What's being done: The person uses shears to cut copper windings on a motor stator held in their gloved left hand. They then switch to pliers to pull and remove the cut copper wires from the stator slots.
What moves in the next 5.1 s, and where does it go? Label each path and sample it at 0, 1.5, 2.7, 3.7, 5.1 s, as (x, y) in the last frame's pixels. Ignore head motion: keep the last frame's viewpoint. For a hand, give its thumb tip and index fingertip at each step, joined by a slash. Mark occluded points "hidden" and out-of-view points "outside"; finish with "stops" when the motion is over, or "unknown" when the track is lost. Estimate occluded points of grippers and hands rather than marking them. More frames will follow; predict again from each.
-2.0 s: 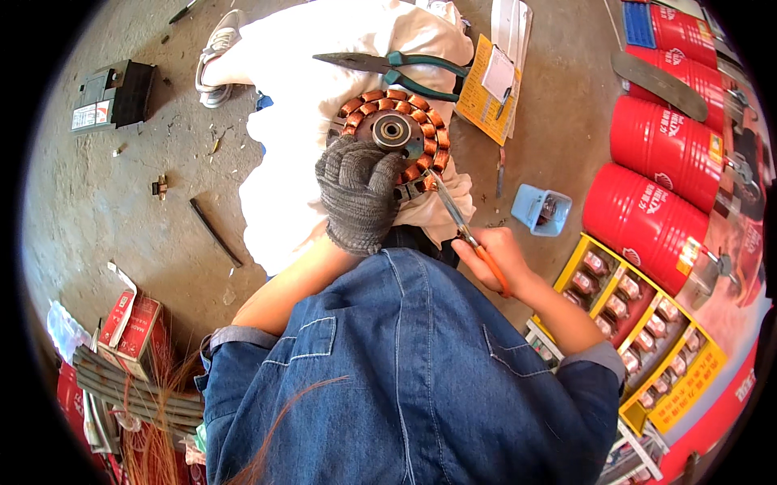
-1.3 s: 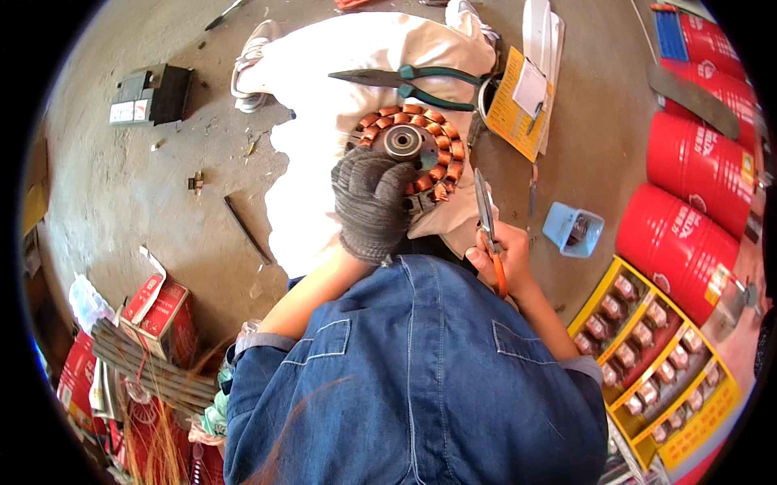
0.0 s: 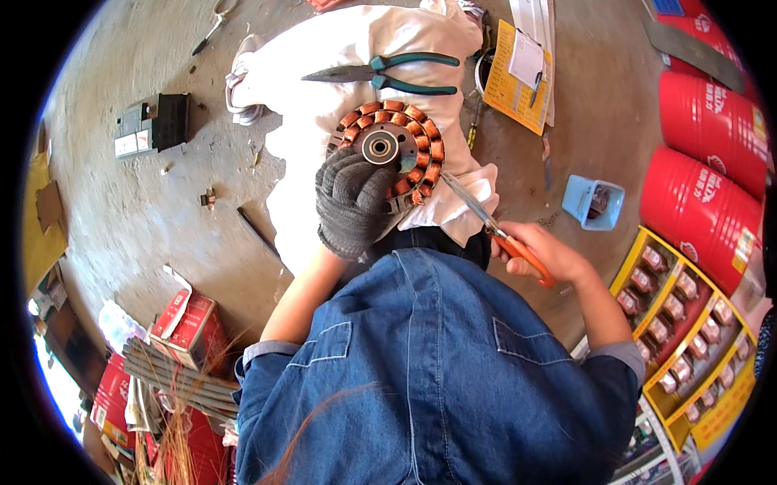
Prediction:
orange-handled shears: (494, 227) (497, 217) (507, 211) (488, 214) (511, 213)
left hand: (403, 191)/(396, 172) (410, 188)/(396, 143) (405, 179)/(388, 142) (398, 175)/(388, 140) (410, 188)/(394, 145)
right hand: (494, 271)/(501, 253) (483, 227)/(511, 225) (499, 234)/(529, 233) (472, 223)/(496, 224) (501, 232)/(538, 233)

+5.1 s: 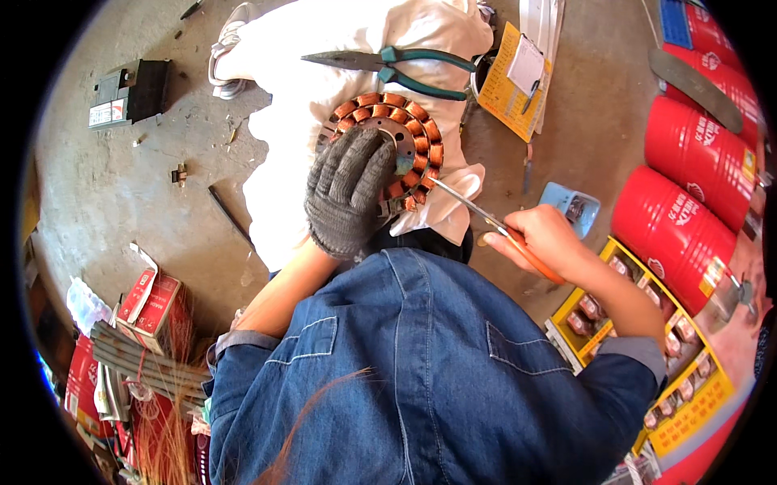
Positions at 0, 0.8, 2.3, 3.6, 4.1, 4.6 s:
orange-handled shears: (498, 224) (455, 203) (520, 238) (484, 212) (452, 188) (463, 211)
left hand: (399, 188)/(390, 143) (386, 187)/(381, 145) (391, 183)/(407, 151) (392, 185)/(402, 148) (388, 184)/(389, 151) (382, 199)/(373, 129)
right hand: (486, 243)/(521, 245) (446, 209)/(451, 196) (510, 260)/(544, 263) (474, 222)/(499, 220) (443, 192)/(452, 178) (452, 234)/(481, 220)

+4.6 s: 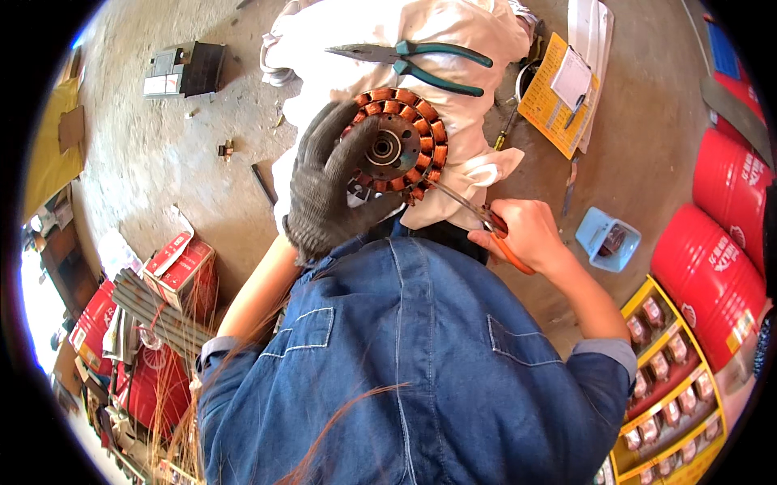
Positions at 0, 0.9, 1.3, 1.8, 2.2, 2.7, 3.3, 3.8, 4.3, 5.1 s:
orange-handled shears: (483, 217) (470, 199) (472, 229) (509, 239) (511, 218) (520, 211) (521, 206) (502, 199) (491, 181) (514, 198)
left hand: (395, 190)/(384, 119) (404, 141)/(414, 88) (405, 145)/(413, 88) (410, 147)/(417, 91) (414, 152)/(419, 92) (414, 154)/(420, 95) (412, 148)/(422, 101) (402, 148)/(417, 100) (402, 150)/(416, 99) (410, 134)/(420, 90)
right hand: (468, 238)/(503, 229) (467, 197)/(479, 187) (469, 264)/(490, 237) (487, 284)/(522, 254) (501, 270)/(537, 241) (519, 265)/(556, 232) (507, 232)/(551, 234) (496, 210)/(518, 199) (483, 183)/(498, 170) (505, 225)/(547, 213)

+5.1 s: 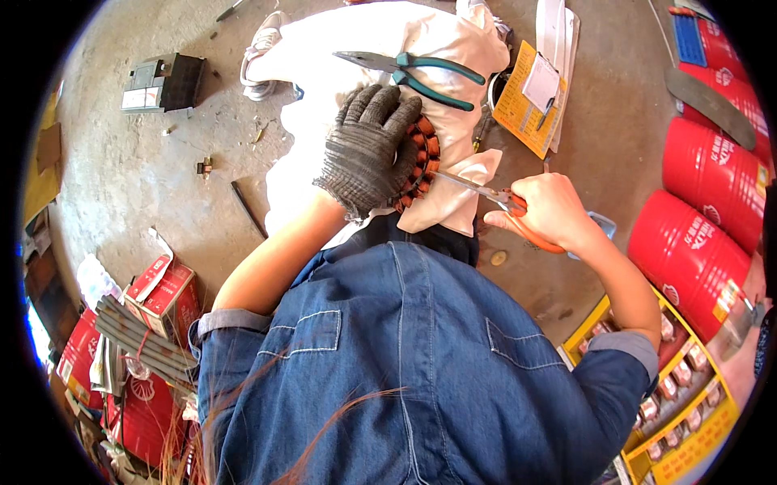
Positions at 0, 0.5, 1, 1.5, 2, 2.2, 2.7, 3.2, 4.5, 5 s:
motor stator with copper windings: (386, 154) (381, 149) (381, 148) (383, 168) (385, 166) (392, 164) (397, 168) (395, 167) (398, 166) (402, 170)
orange-handled shears: (499, 198) (474, 195) (461, 182) (477, 253) (488, 249) (493, 248) (483, 249) (466, 244) (468, 232) (482, 244)
left hand: (402, 142)/(412, 100) (391, 136)/(413, 99) (392, 136)/(415, 96) (396, 153)/(426, 123) (392, 232)/(390, 136) (408, 193)/(409, 149) (416, 200)/(394, 158) (418, 204)/(394, 156) (418, 190)/(394, 162) (419, 195)/(394, 171)
right hand: (493, 223)/(530, 209) (465, 212)/(491, 197) (456, 195)/(482, 176) (463, 293)/(500, 279) (473, 276)/(507, 289) (476, 280)/(511, 291) (459, 282)/(504, 291) (454, 265)/(480, 278) (448, 253)/(478, 252) (466, 272)/(492, 269)

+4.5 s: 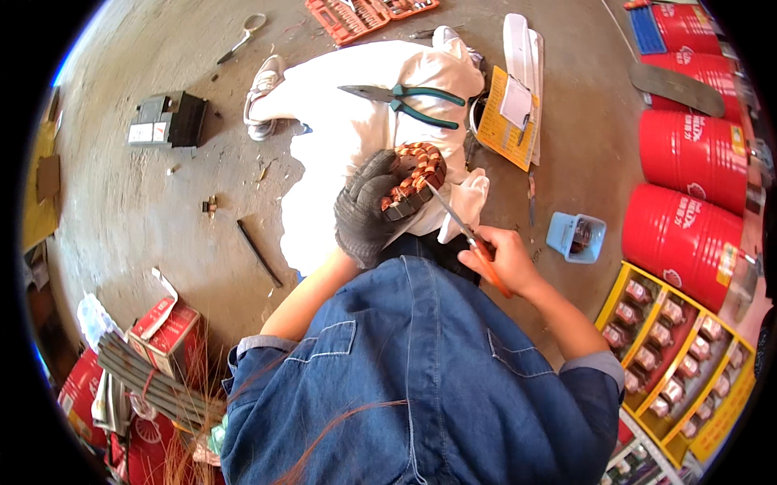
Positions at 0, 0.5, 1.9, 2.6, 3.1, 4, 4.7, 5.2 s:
orange-handled shears: (470, 235) (485, 242) (476, 222) (467, 229) (481, 228) (488, 243) (484, 240) (480, 234)
right hand: (455, 255)/(482, 254) (475, 267)/(498, 265) (464, 239)/(485, 244) (448, 232)/(457, 231) (480, 238)/(493, 258) (483, 263)/(497, 267) (479, 261)/(494, 263) (468, 257)/(488, 252)

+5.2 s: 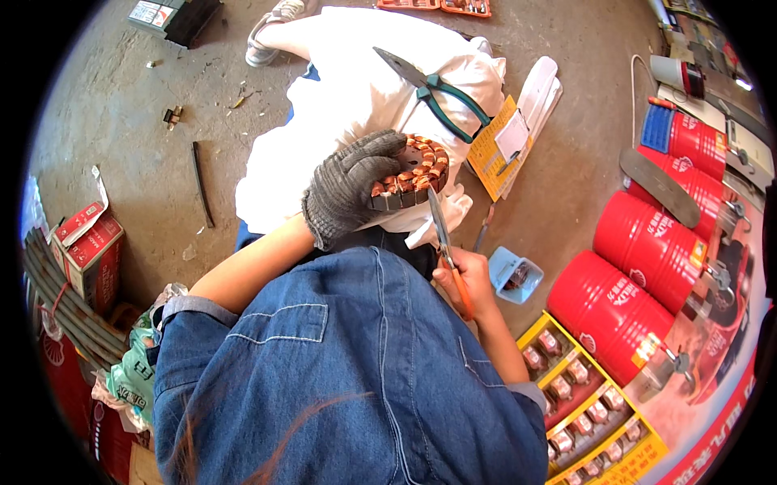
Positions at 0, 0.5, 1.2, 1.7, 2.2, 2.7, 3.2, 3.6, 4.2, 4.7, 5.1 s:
motor stator with copper windings: (402, 172) (397, 150) (395, 160) (403, 173) stops
orange-handled shears: (446, 251) (427, 217) (450, 241) (463, 262) (478, 278) (490, 285) (452, 261) (432, 247) (454, 267) (469, 276) (482, 277)
left hand: (407, 197)/(404, 165) (406, 174)/(384, 130) (396, 182)/(384, 143) (396, 194)/(389, 170) (394, 207)/(392, 181) (388, 199)/(394, 182) (389, 200)/(385, 178) (395, 202)/(385, 172) (396, 203)/(389, 177) (400, 208)/(399, 178) (396, 202)/(402, 180)
right hand: (428, 270)/(445, 270) (404, 214)/(422, 217) (434, 271)/(452, 268) (448, 284)/(466, 287) (460, 297)/(488, 313) (465, 303)/(506, 330) (431, 263)/(456, 267) (411, 240)/(429, 238) (429, 286)/(460, 276) (453, 294)/(477, 299) (467, 295)/(496, 309)

